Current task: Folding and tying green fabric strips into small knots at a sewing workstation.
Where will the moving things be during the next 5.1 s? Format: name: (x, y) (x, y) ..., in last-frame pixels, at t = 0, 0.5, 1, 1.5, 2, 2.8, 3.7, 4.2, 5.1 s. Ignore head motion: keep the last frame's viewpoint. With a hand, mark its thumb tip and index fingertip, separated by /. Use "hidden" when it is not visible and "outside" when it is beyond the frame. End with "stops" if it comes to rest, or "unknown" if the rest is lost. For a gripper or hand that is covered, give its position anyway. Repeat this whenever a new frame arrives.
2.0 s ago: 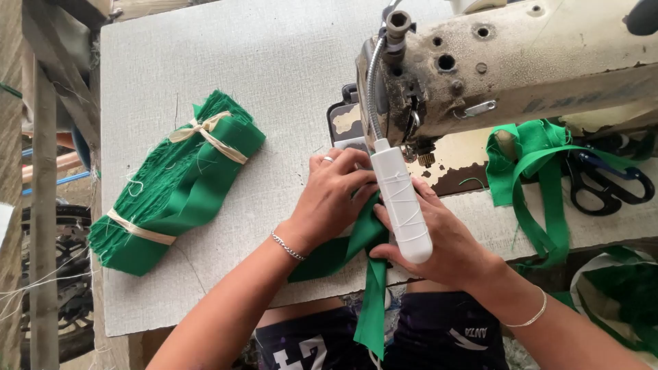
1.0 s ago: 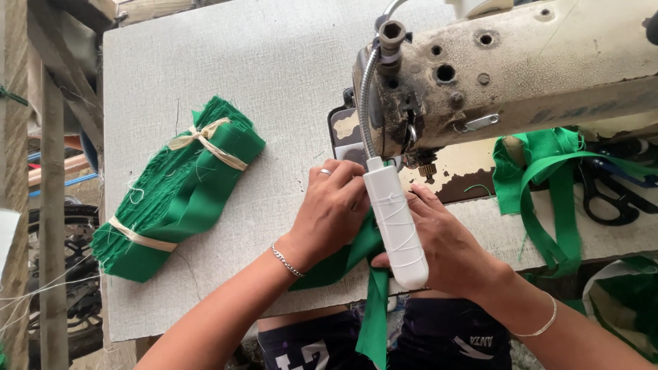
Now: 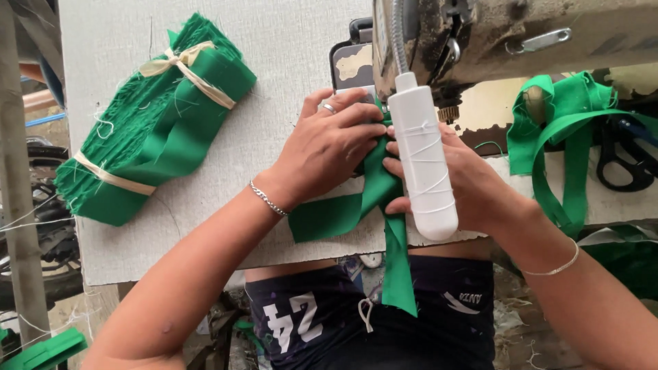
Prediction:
green fabric strip: (378, 189) (379, 186) (377, 173) (377, 171) (378, 166) (375, 166) (374, 174) (377, 170) (378, 161)
left hand: (377, 137)/(384, 133) (386, 148)/(375, 132) (376, 112)/(377, 118) (375, 118)/(371, 117) (378, 116)/(372, 116) (375, 116)/(373, 113) (380, 137)/(377, 130) (380, 135)/(372, 131) (377, 130)/(370, 126)
right hand: (387, 212)/(385, 164) (386, 220)/(386, 171) (384, 201)/(385, 155) (385, 196)/(385, 152) (383, 192)/(383, 147) (382, 195)/(384, 149) (378, 195)/(379, 140) (382, 191)/(381, 146) (528, 134)/(528, 132)

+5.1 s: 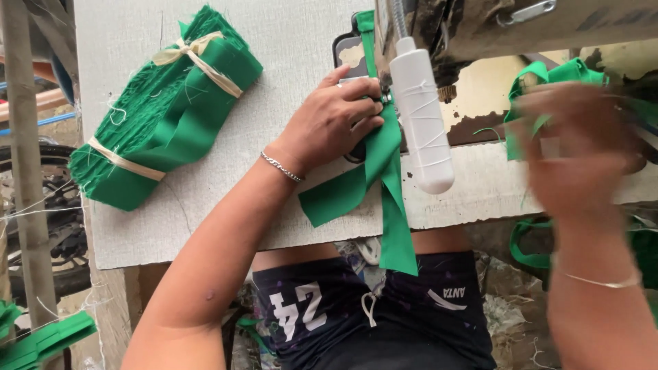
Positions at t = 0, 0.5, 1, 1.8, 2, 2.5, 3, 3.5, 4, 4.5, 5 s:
green fabric strip: (382, 149) (379, 155) (372, 162) (377, 186) (388, 185) (426, 134) (381, 181) (379, 174) stops
left hand: (382, 119)/(376, 116) (379, 116)/(372, 118) (375, 115)/(373, 120) (368, 211)/(359, 193) (394, 215)/(375, 196) (410, 211)/(442, 216) (371, 230)/(368, 229) (393, 235)/(392, 206) (377, 262)/(398, 226) (388, 273)/(398, 226) (366, 240)/(390, 229)

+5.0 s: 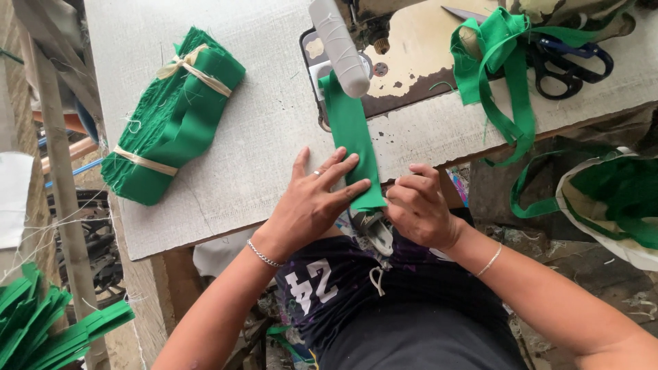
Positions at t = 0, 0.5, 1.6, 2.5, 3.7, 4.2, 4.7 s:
green fabric strip: (351, 139) (352, 142) (361, 145) (372, 154) (348, 100) (321, 78) (324, 70)
left hand: (355, 201)/(372, 184) (359, 207)/(376, 194) (363, 154)/(359, 110) (367, 161)/(354, 128) (340, 97)/(330, 89) (362, 141)/(359, 135) (357, 133)/(358, 133)
right hand: (379, 202)/(384, 205) (385, 207)/(381, 208) (388, 215)/(388, 211) (401, 209)/(401, 212) (370, 123)/(371, 134) (375, 143)/(372, 138) (370, 134)/(372, 130)

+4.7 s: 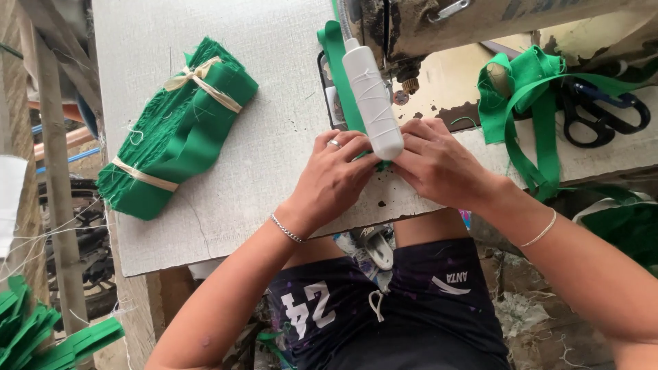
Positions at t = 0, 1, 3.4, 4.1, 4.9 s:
green fabric strip: (345, 95) (337, 63) (330, 33) (275, 115) (292, 119)
left hand: (376, 163)/(377, 164) (361, 137)/(367, 139) (361, 105)/(370, 108) (335, 190)/(339, 193) (338, 151)/(334, 160)
right hand: (388, 164)/(391, 160) (385, 139)/(394, 142) unknown

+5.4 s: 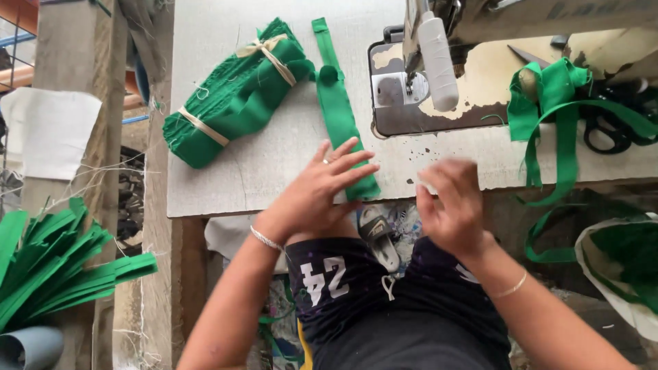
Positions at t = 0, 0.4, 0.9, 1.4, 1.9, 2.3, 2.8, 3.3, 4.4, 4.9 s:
green fabric strip: (337, 115) (416, 229) (406, 261) (404, 213) (407, 232) (417, 248) (397, 225) (398, 224) (394, 237) (389, 224)
left hand: (354, 207)/(376, 167) (423, 233)/(410, 244) (417, 232)/(399, 235) (397, 205)/(381, 218) (403, 213)/(382, 217) (409, 224)/(377, 254) (391, 201)/(367, 195) (389, 200)/(379, 190) (382, 212)/(389, 217) (378, 207)/(379, 201)
right hand: (418, 185)/(417, 176) (420, 240)/(430, 231) (440, 214)/(425, 218) (420, 210)/(420, 187) (418, 210)/(413, 207) (424, 211)/(414, 218) (405, 195)/(401, 187) (399, 196)/(399, 187) (396, 215)/(392, 208) (401, 214)/(400, 190)

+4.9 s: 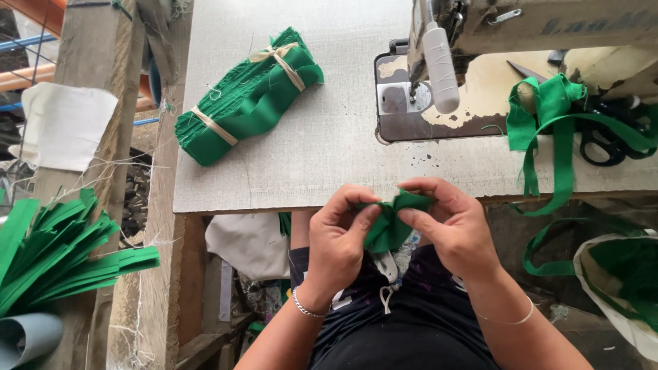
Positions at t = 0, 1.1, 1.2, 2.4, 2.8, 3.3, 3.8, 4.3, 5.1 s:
green fabric strip: (389, 224) (399, 230) (394, 226) (379, 184) (380, 183) (380, 185) (383, 181) (382, 174) (382, 169)
left hand: (379, 207)/(380, 201) (384, 199)/(392, 203) (389, 203)/(394, 204) (409, 124)/(407, 123) (409, 121)/(406, 121) (413, 122)/(411, 120) (413, 123)/(411, 122) (407, 115)/(409, 105) (406, 124)/(410, 110)
right hand: (401, 215)/(400, 192) (410, 214)/(402, 199) (396, 222)/(395, 205) (435, 128)/(439, 119) (427, 118)/(435, 116) (425, 130)/(425, 124) (412, 139)/(413, 118) (411, 137)/(418, 125) (428, 134)/(427, 131)

